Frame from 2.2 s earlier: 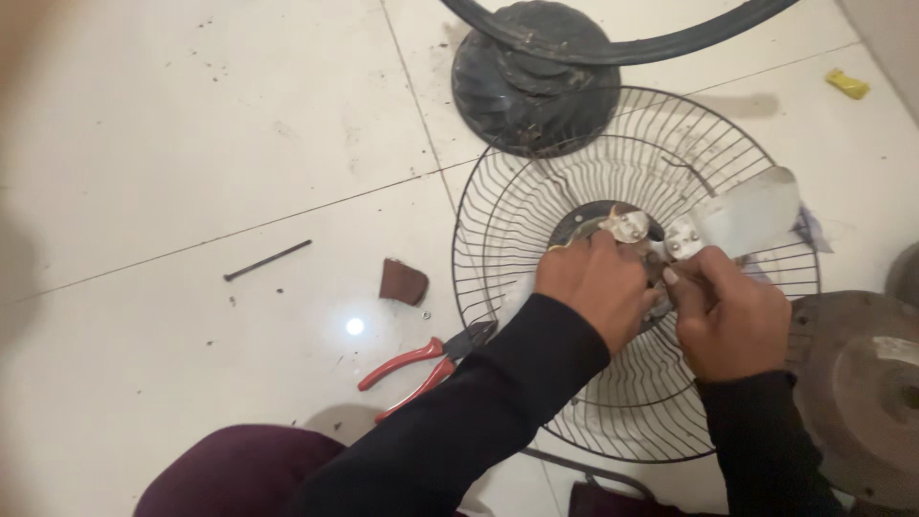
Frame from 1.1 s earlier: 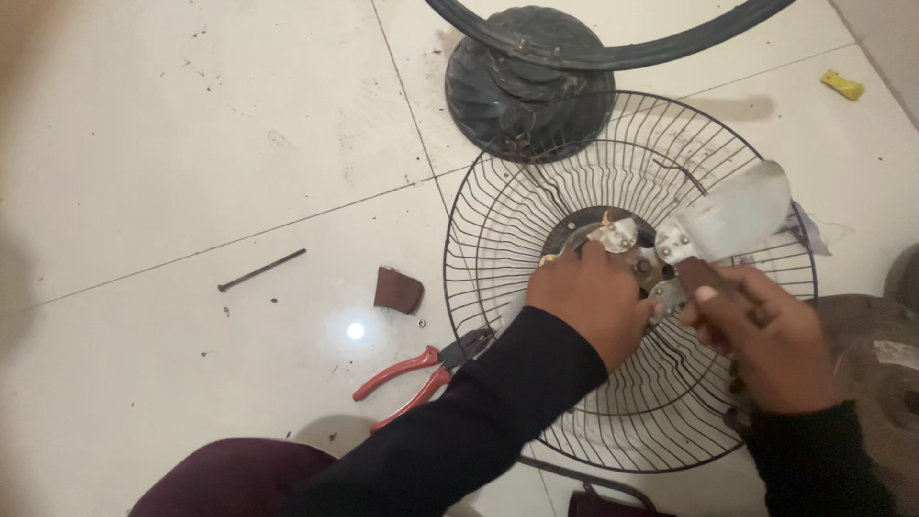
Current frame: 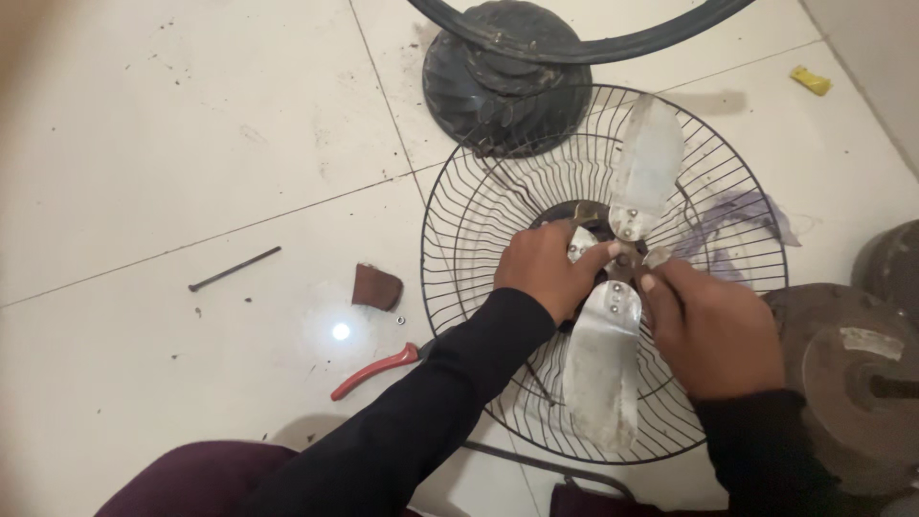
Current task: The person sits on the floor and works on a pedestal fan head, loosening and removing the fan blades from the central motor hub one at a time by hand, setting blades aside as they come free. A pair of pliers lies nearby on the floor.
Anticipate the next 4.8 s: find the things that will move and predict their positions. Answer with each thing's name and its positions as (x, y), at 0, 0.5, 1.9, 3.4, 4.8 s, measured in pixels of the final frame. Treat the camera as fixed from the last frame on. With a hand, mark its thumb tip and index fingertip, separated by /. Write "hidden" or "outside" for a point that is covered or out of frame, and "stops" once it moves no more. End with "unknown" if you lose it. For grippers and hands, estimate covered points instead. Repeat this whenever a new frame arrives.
folded brown sandpaper: (649, 279) (636, 259) (639, 264) (652, 259) (719, 295)
left hand: (618, 248)/(576, 253) (617, 252)/(572, 256) (616, 253)/(575, 251) (616, 262)/(571, 267) (625, 265)/(577, 282)
right hand: (648, 275)/(657, 284) (642, 257)/(648, 264) (643, 273)/(645, 273) (648, 258)/(657, 268) (730, 279)/(711, 292)

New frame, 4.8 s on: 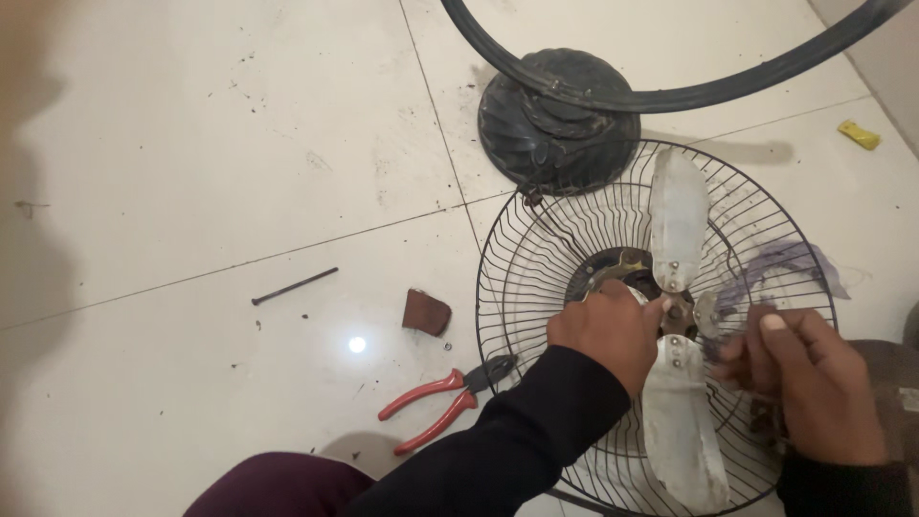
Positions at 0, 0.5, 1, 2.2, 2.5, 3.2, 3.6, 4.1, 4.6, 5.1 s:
metal fan blade assembly: (675, 312) (661, 304) (656, 304) (655, 305) (663, 308) stops
folded brown sandpaper: (761, 342) (696, 304) (685, 325) (672, 327) (683, 334) (679, 330) (676, 324) (670, 300) (745, 339) (701, 343)
left hand: (666, 305)/(615, 318) (694, 348)/(621, 261) (676, 367)/(607, 242) (635, 355)/(593, 306) (644, 356)/(606, 312) (647, 348)/(607, 314) (648, 355)/(609, 316) (653, 349)/(610, 317) stops
right hand: (773, 326)/(752, 337) (697, 321)/(700, 302) (679, 328)/(687, 319) (661, 327)/(673, 328) (665, 323)/(671, 323) (667, 328)/(678, 326) (663, 319)/(673, 324) (669, 313)/(683, 322) (751, 321)/(745, 309) (684, 346)/(695, 328)

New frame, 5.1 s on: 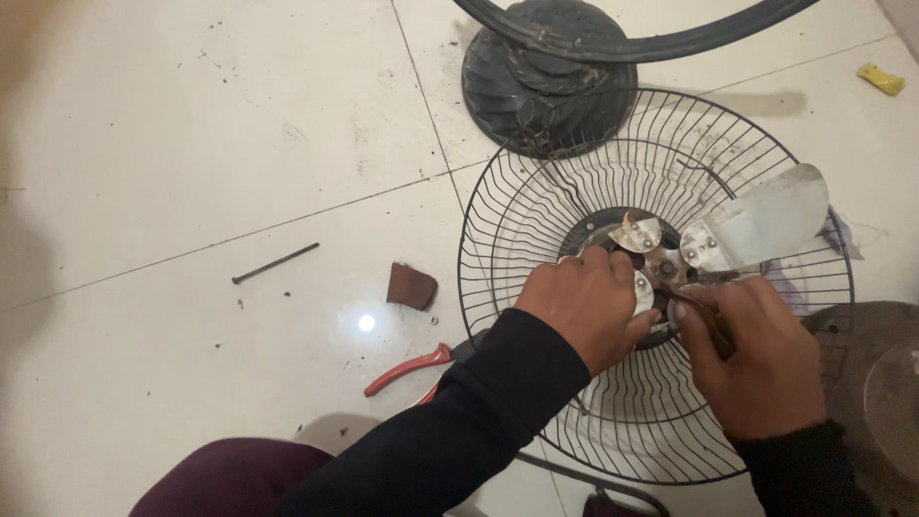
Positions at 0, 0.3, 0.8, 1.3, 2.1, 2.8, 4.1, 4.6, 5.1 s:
folded brown sandpaper: (701, 310) (696, 305) (682, 292) (676, 267) (684, 287) (689, 279) (698, 287) (688, 283) (675, 276)
right hand: (683, 314)/(695, 295) (681, 312)/(697, 300) (674, 289)/(690, 291) (673, 276)/(691, 285) (675, 286)/(691, 292) (677, 284)/(699, 297) (695, 296)/(711, 285) (674, 281)/(681, 278) (669, 281)/(681, 281)

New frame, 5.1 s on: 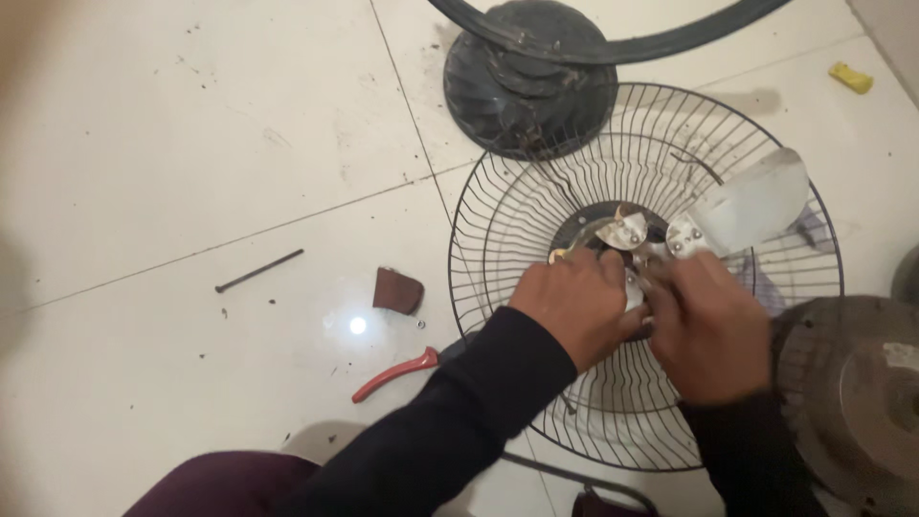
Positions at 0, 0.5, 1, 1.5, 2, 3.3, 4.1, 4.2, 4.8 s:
folded brown sandpaper: (658, 274) (665, 274) (666, 273) (676, 274) (711, 284) (694, 282) stops
left hand: (642, 306)/(598, 278) (646, 306)/(600, 280) (648, 310)/(602, 284) (651, 311)/(606, 287) (653, 310)/(605, 286) (653, 309)/(605, 285) (660, 310)/(605, 294) stops
right hand: (652, 279)/(664, 279) (669, 281)/(672, 275) (663, 278)/(665, 270) (673, 277)/(683, 285) (701, 281)/(709, 277) (669, 282)/(683, 288) (674, 277)/(685, 282) (685, 274)/(697, 279) (673, 279)/(682, 281)

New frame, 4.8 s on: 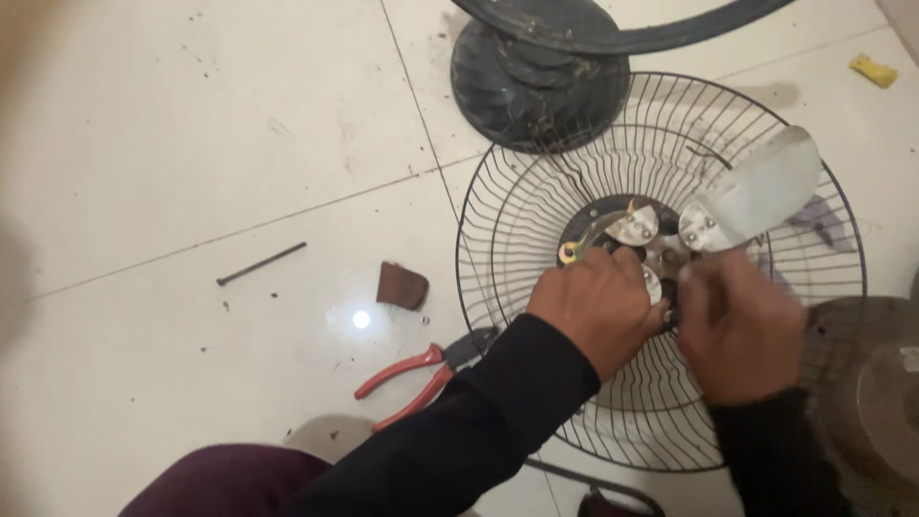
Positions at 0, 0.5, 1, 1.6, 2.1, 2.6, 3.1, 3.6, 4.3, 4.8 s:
folded brown sandpaper: (702, 280) (696, 286) (696, 283) (719, 267) (725, 261) (709, 270) (673, 275) (649, 262) (670, 275) (662, 252)
left hand: (666, 308)/(614, 293) (661, 306)/(624, 293) (674, 302)/(620, 278) (669, 297)/(620, 279) (674, 301)/(619, 276) (672, 304)/(617, 279) (657, 311)/(607, 283) (658, 307)/(602, 273) (658, 310)/(606, 282) (646, 302)/(611, 289)
right hand: (685, 277)/(694, 280) (687, 274)/(699, 281) (690, 268)/(700, 273) (691, 264)/(700, 274) (697, 266)/(707, 273) (689, 268)/(695, 271) (670, 277)/(675, 273) (654, 268)/(657, 257) (659, 277)/(666, 275) (668, 266)/(668, 262)

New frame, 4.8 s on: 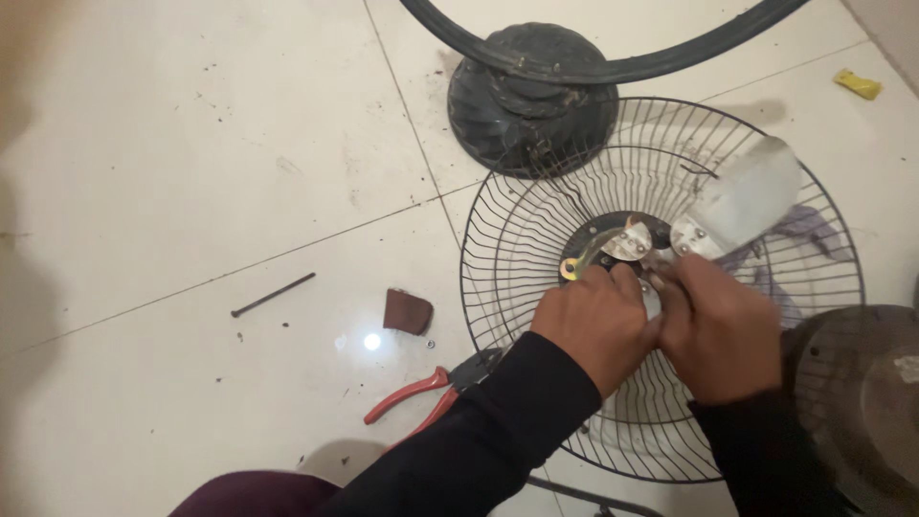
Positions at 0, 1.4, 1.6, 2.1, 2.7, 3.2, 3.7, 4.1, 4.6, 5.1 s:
folded brown sandpaper: (661, 269) (688, 299) (676, 281) (676, 277) (672, 268) (675, 264) (667, 267) (661, 251) (671, 277) (676, 265)
left hand: (648, 317)/(613, 306) (670, 320)/(611, 299) (668, 319)/(616, 297) (665, 321)/(620, 304) (657, 318)/(620, 303) (672, 318)/(620, 300) (658, 318)/(620, 303) (674, 328)/(630, 302) stops
right hand: (666, 282)/(667, 277) (678, 304)/(686, 299) (674, 284)/(686, 287) (672, 277)/(684, 279) (674, 274)/(687, 281) (674, 271)/(688, 279) (667, 272)/(681, 278) (669, 258)/(679, 262) (665, 282)/(678, 286) (681, 275)/(695, 277)

